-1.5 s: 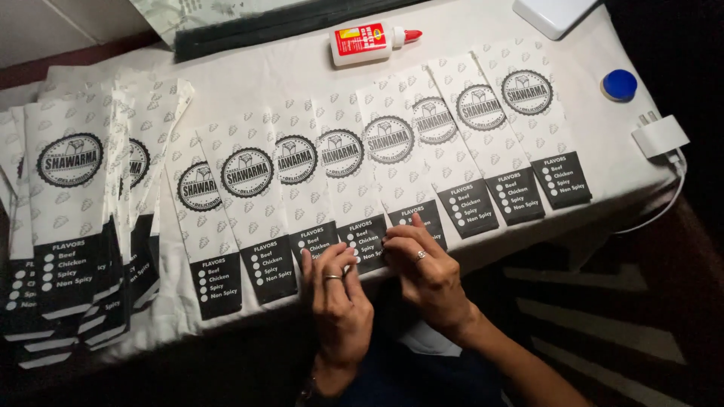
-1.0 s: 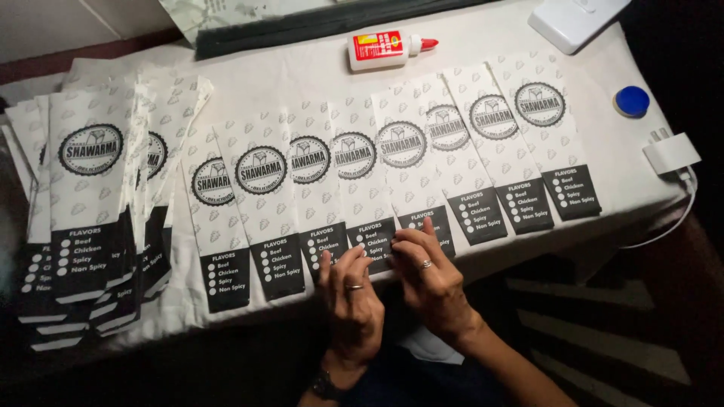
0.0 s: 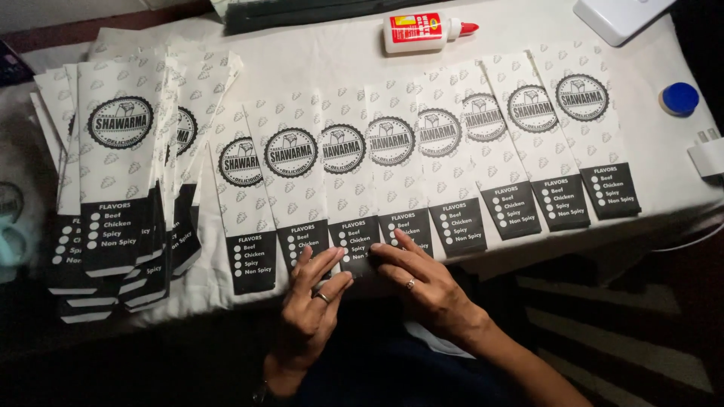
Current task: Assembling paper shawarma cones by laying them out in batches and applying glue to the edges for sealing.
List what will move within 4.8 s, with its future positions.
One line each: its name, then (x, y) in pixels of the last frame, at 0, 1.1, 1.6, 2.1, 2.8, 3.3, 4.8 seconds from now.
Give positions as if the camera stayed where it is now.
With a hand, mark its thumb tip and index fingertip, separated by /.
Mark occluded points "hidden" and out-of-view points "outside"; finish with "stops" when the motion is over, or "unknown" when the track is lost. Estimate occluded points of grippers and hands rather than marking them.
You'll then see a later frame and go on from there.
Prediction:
left hand: (347, 280)/(349, 272) (359, 263)/(340, 254) (314, 281)/(316, 276) (300, 285)/(296, 277) (296, 273)/(282, 280) (285, 273)/(285, 264) (237, 291)/(236, 294)
right hand: (396, 278)/(382, 268) (376, 263)/(372, 254) (377, 274)/(364, 253) (336, 293)/(325, 274) (322, 269)/(326, 271) (327, 263)/(316, 262) (278, 286)/(267, 286)

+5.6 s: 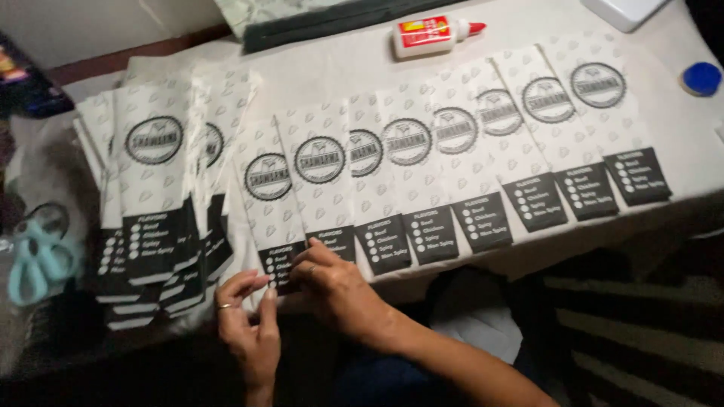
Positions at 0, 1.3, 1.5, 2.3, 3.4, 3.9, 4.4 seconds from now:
left hand: (265, 290)/(254, 278) (270, 286)/(253, 281) (280, 292)/(268, 290) (429, 321)/(453, 311) (458, 327)/(459, 326) (392, 317)/(385, 292) (356, 196)/(302, 172)
right hand: (298, 282)/(290, 284) (336, 324)/(321, 317) (375, 343)/(357, 330) (477, 323)/(488, 322) (491, 338)/(496, 338) (618, 254)/(615, 231) (538, 160)/(581, 113)

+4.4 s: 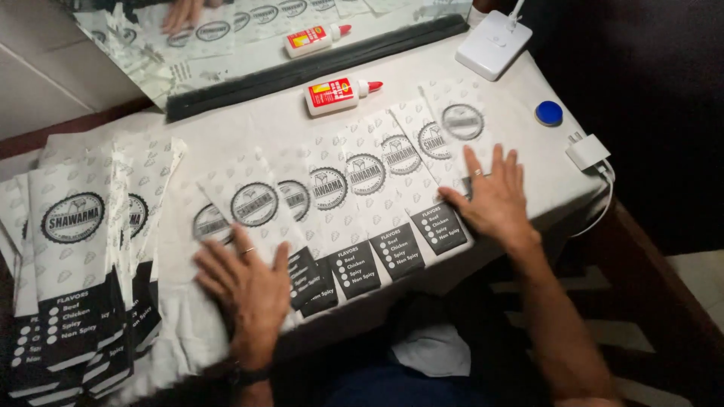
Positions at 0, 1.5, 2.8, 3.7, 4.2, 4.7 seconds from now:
batch of folded shawarma paper cones: (351, 215) (310, 151) (361, 202) (371, 224) (371, 227) (365, 227)
left hand: (284, 240)/(230, 223) (307, 150)/(335, 150) (314, 216)/(271, 197) (327, 250)/(300, 212) (319, 269)/(300, 211) (316, 262)/(292, 210)
right hand: (438, 188)/(466, 145) (377, 189)/(354, 160) (430, 199)/(439, 159) (466, 186)/(461, 160) (476, 192)/(467, 186) (460, 191)/(459, 179)

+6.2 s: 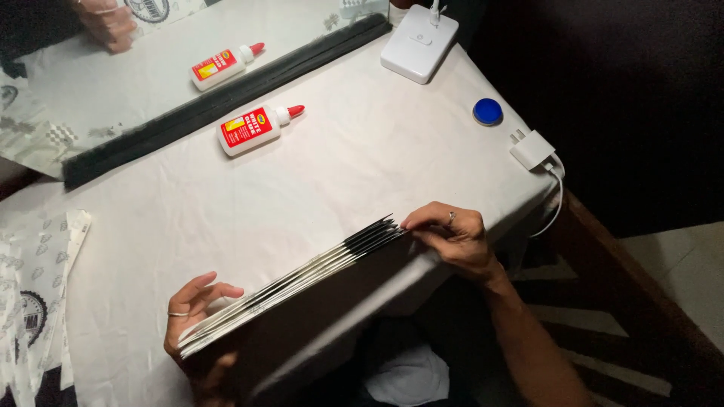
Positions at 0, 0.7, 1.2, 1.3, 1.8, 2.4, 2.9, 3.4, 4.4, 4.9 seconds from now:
batch of folded shawarma paper cones: (294, 285) (294, 284) (290, 281) (288, 282) (294, 294) (328, 358) outside outside (365, 373) (354, 404)
left hand: (231, 362)/(211, 278) (234, 351)/(213, 275) (245, 309)/(217, 279) (245, 307)/(217, 280) (248, 317)/(220, 281) (229, 398)/(208, 316) outside outside outside/(336, 404) outside/(350, 350)
right hand: (410, 232)/(408, 228) (400, 233)/(401, 221) (395, 246)/(385, 221) (400, 240)/(389, 236) (404, 261)/(402, 196) (447, 282)/(447, 261) outside outside (380, 394)/(379, 372) outside/(340, 387)

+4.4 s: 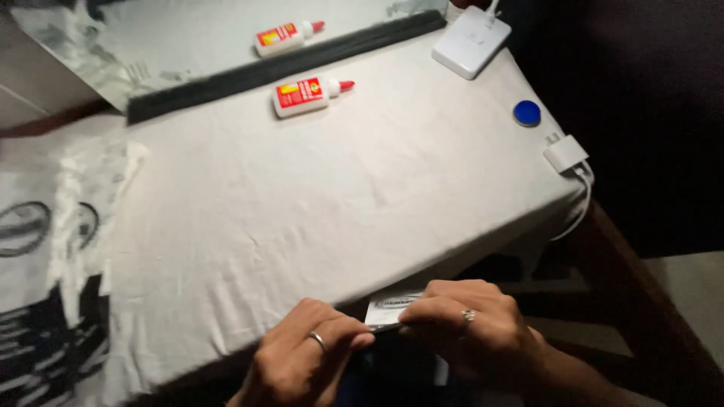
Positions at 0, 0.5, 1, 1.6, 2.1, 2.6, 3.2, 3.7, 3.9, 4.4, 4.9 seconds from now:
batch of folded shawarma paper cones: (390, 314) (370, 350) (325, 281) (273, 318) (61, 282) outside outside outside outside outside hidden
single shawarma paper cone: (20, 266) (20, 266) (20, 266) (20, 266) (20, 266) (20, 266) (20, 266) (32, 268) (158, 247) (320, 206) (378, 192)
fanned bunch of shawarma paper cones: hidden hidden hidden hidden hidden hidden hidden (57, 269) (154, 247) (251, 226) (254, 231)
left hand: (365, 337)/(362, 336) (341, 358)/(370, 306) (241, 335)/(238, 281) (257, 309)/(265, 296) (8, 310)/(13, 312) outside outside (92, 267)/(48, 243) (202, 252)/(172, 229) (302, 235)/(285, 197) (411, 279)/(402, 267)
right hand: (403, 334)/(404, 315) (391, 368)/(364, 326) (389, 270)/(376, 270) (329, 271)/(320, 248) (360, 224)/(360, 197) (362, 223)/(362, 203) (360, 218)/(358, 202) (359, 220)/(359, 202) (361, 219)/(361, 201) (336, 274)/(324, 249) (411, 277)/(409, 267)

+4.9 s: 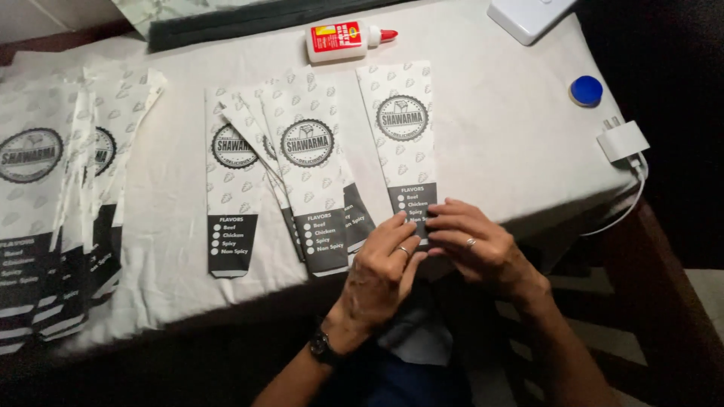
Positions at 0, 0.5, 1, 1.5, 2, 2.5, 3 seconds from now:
single shawarma paper cone: (406, 153) (402, 153) (403, 156) (502, 124) (528, 131) (535, 129) (517, 135)
single shawarma paper cone: (313, 176) (313, 176) (313, 176) (356, 173) (412, 154) stops
left hand: (426, 249)/(418, 236) (422, 244)/(418, 240) (406, 239)/(415, 235) (383, 235)/(398, 196) (438, 213)/(447, 182) (446, 208)/(446, 189) (446, 209)/(444, 192)
right hand: (427, 247)/(426, 237) (435, 239)/(436, 237) (440, 234)/(429, 223) (516, 203)/(503, 181) (541, 207)/(535, 185) (529, 197)/(531, 181) (513, 204)/(513, 189)

